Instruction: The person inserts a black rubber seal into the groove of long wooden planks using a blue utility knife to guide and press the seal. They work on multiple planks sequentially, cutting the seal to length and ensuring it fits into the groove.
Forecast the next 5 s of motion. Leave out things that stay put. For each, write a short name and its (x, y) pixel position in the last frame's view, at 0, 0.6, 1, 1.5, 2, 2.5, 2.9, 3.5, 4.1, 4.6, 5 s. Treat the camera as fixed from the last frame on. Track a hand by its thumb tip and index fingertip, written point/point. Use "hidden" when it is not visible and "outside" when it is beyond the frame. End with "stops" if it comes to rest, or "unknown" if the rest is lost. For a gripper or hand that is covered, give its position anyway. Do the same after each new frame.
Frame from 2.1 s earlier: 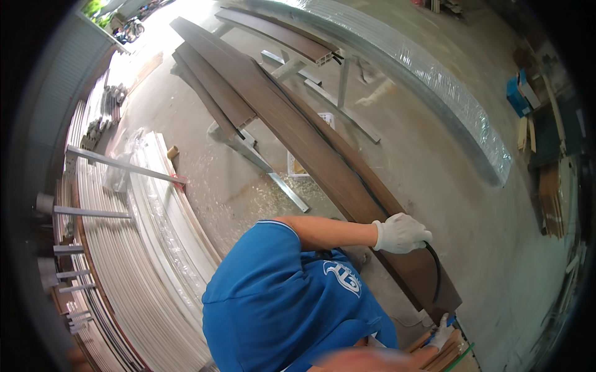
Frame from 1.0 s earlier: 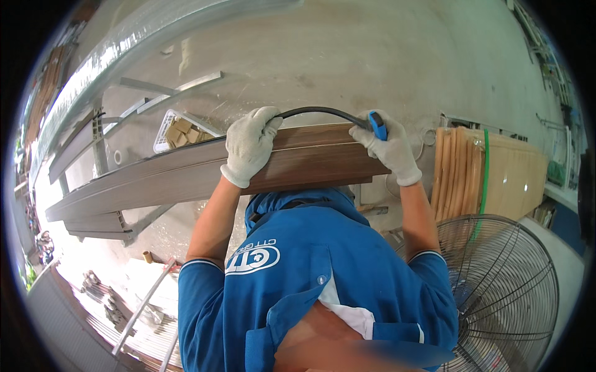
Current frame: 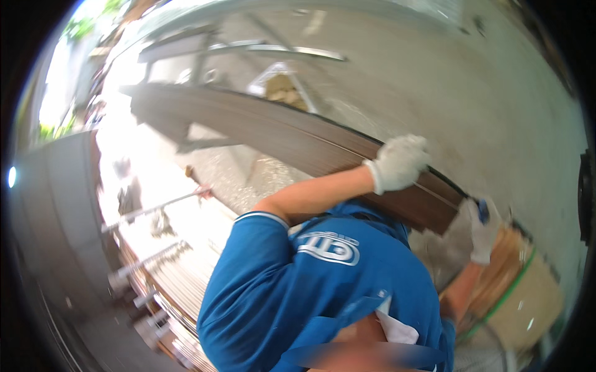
black rubber seal strip: (331, 121) outside outside (298, 147) (368, 122) (372, 118) (371, 124) (384, 128) (378, 123) (379, 133) (381, 129)
blue utility knife: (482, 211) hidden (568, 230) (496, 208) (477, 213) (476, 220) (477, 217) (486, 221) (472, 221) stops
left hand: (420, 168)/(421, 166) (119, 33)/(120, 32) unknown

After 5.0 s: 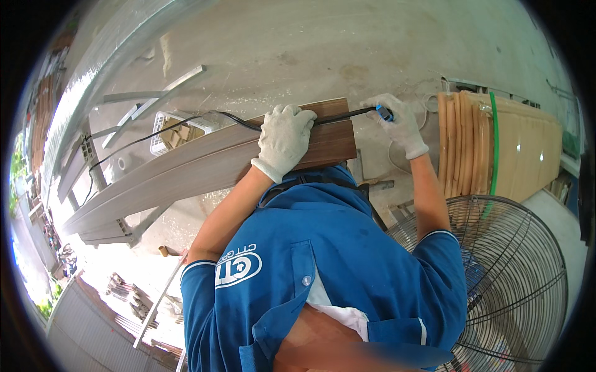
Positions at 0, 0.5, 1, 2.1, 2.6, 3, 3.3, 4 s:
black rubber seal strip: (222, 113) (224, 114) (223, 114) (227, 117) (220, 116) (188, 127) (187, 127) (186, 133)
blue utility knife: (385, 113) (388, 116) (385, 112) (382, 107) (356, 114) (354, 115) (354, 116) (351, 128)
left hand: (308, 126)/(312, 118) (328, 154)/(324, 117) (330, 164)/(327, 121) (336, 153)/(343, 119) (333, 151)/(332, 117) (242, 131)/(243, 123) (245, 142)/(246, 135) (251, 143)/(251, 137)
right hand: (370, 113)/(366, 104) (373, 120)/(371, 113) (370, 122)/(369, 115) (371, 119)/(370, 111) (344, 118)/(342, 110) (344, 120)/(341, 113) (342, 125)/(344, 116) (340, 141)/(337, 124)

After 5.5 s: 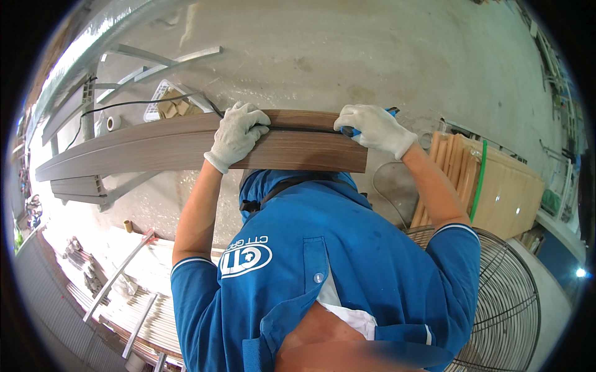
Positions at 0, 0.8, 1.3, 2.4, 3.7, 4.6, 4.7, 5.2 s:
black rubber seal strip: (207, 100) (203, 95) (216, 101) (236, 101) (229, 97) (227, 92) stops
blue utility knife: (356, 129) (364, 134) (372, 138) (385, 136) (372, 104) (352, 130) (355, 130) (373, 134)
left hand: (264, 128)/(265, 123) (263, 131)/(264, 126) (331, 153)/(331, 135) (339, 171)/(349, 133) (334, 146)/(343, 133) (324, 147)/(322, 130) (324, 147)/(323, 130) (322, 148)/(329, 133)
right hand: (355, 130)/(337, 127) (362, 139)/(348, 132) (364, 144)/(352, 131) (373, 145)/(371, 138) (370, 112)/(362, 91) (353, 133)/(346, 123) (357, 134)/(350, 124) (375, 138)/(370, 129)

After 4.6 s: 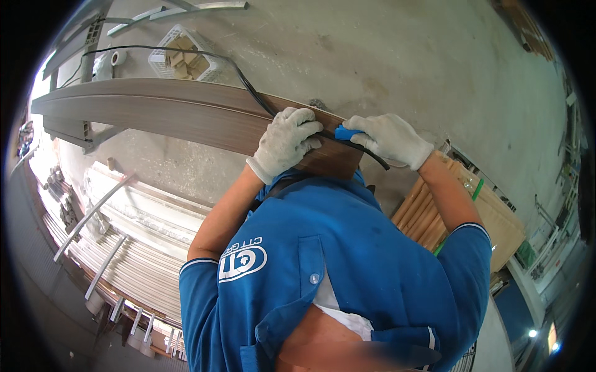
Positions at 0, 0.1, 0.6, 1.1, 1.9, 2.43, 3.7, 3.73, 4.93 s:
black rubber seal strip: (230, 61) (231, 61) (230, 61) (231, 60) (200, 79) (198, 78) (167, 71) (170, 68) (137, 97)
blue utility knife: (351, 135) (354, 136) (372, 144) (355, 131) (355, 135) (339, 129) (316, 120) stops
left hand: (317, 144)/(320, 127) (316, 144)/(320, 126) (314, 144)/(326, 131) (267, 110)/(282, 93) (243, 106)/(248, 97) (248, 109)/(250, 99) (187, 90)/(187, 90) (172, 89)/(174, 89) (128, 98)/(128, 93)
right hand: (351, 138)/(347, 125) (355, 141)/(351, 127) (372, 150)/(370, 138) (354, 138)/(349, 118) (358, 141)/(353, 124) (341, 134)/(334, 120) (312, 126)/(307, 107) (314, 126)/(310, 107) (314, 126)/(312, 110)

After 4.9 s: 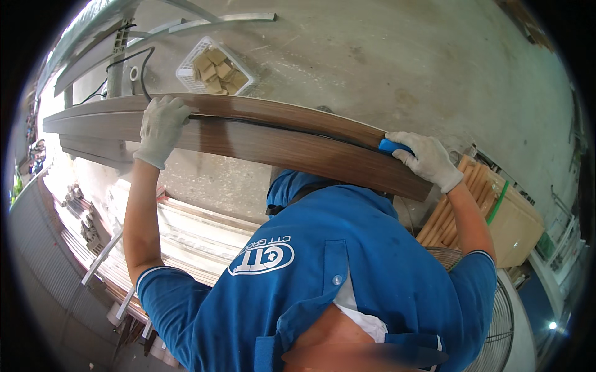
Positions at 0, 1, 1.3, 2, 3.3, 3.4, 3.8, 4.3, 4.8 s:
black rubber seal strip: (196, 116) (205, 102) (207, 103) (170, 94) (138, 97) (137, 98) (142, 96) (140, 97) (132, 100)
blue utility knife: (395, 148) (369, 137) (314, 120) (260, 68) (197, 116) (170, 115) (228, 95) (200, 99) (137, 97)
left hand: (184, 117)/(184, 111) (197, 104)/(195, 101) (198, 104)/(197, 102) (198, 103)/(196, 99) (120, 100)/(119, 101) stops
right hand: (396, 154)/(391, 138) (367, 140)/(360, 126) (315, 124)/(307, 112) (259, 84)/(246, 62) (193, 119)/(200, 111) (171, 119)/(177, 108) (222, 101)/(229, 92) (197, 104)/(205, 97) (135, 101)/(145, 93)

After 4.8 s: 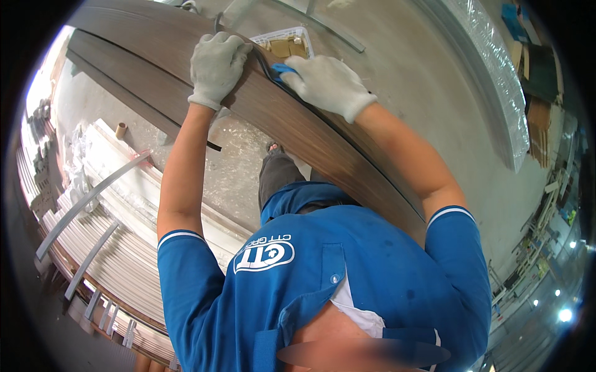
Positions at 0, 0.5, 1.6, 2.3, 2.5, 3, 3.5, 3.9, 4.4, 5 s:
black rubber seal strip: (263, 63) (229, 40) (214, 38) (193, 28) (195, 28) (183, 24) (174, 17) (153, 13) (135, 7) (122, 8)
blue utility knife: (286, 72) (294, 70) (270, 62) (210, 24) (236, 38) (212, 24) (217, 27) (162, 7) outside (148, 3)
left hand: (247, 47)/(241, 45) (175, 18)/(177, 16) (172, 16)/(169, 16) (175, 15)/(172, 15) (176, 15)/(172, 17) (154, 15)/(155, 12) (124, 4)/(125, 2) stops
right hand: (288, 79)/(296, 75) (290, 75)/(296, 68) (264, 65)/(271, 59) (202, 28)/(213, 21) (226, 37)/(237, 33) (206, 28)/(213, 20) (209, 30)/(217, 23) (157, 10)/(164, 6) (139, 3)/outside (143, 7)/(151, 1)

